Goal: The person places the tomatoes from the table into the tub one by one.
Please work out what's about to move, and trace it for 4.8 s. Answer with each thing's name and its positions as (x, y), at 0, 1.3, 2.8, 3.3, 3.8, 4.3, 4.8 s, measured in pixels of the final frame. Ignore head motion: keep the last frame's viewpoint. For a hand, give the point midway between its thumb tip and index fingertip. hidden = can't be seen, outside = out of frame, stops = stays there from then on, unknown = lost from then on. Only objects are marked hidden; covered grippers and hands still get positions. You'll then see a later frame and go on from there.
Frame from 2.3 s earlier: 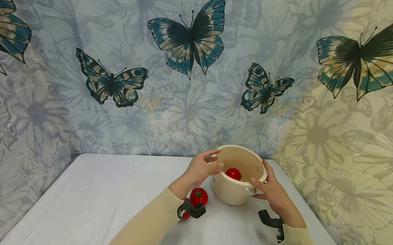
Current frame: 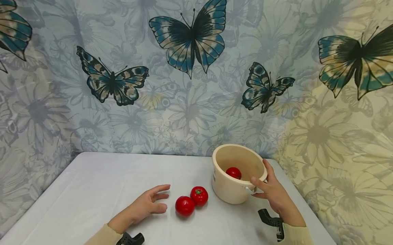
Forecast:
red tomato: (185, 206) (186, 207) (176, 195) (170, 186) (170, 175) (178, 169) (196, 162)
red tomato: (199, 196) (199, 196) (191, 197) (183, 194) (170, 195) stops
left hand: (174, 196) (192, 205) (179, 191) (172, 183) (171, 172) (180, 164) (199, 157)

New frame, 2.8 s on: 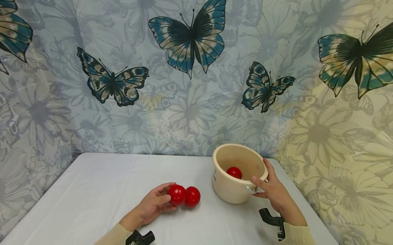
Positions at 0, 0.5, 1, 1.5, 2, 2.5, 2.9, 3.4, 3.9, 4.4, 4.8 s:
red tomato: (176, 195) (171, 186) (171, 175) (178, 169) (196, 161) (211, 158) (218, 155) (223, 154) (226, 166) stops
red tomato: (192, 197) (183, 194) (170, 195) stops
left hand: (179, 191) (173, 183) (172, 172) (181, 164) (199, 157) (216, 153) (223, 151) (229, 151) (229, 150) (229, 150) (232, 151)

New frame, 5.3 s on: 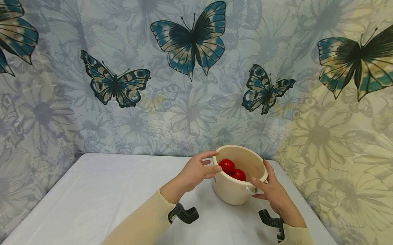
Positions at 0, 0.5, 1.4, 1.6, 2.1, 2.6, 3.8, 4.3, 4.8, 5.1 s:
red tomato: (170, 195) (170, 195) (170, 195) (170, 195) (170, 195) (170, 195) (178, 194) (187, 194) stops
left hand: (226, 161) (203, 167) (164, 177) (162, 179) (160, 188) (163, 192) (188, 194) (197, 195) (195, 195) (194, 194)

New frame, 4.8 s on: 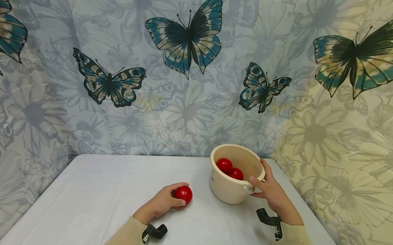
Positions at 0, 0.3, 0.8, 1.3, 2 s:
red tomato: (183, 195) (182, 195) (186, 195) (189, 189) (205, 167)
left hand: (193, 195) (191, 194) (194, 193) (197, 187) (214, 164)

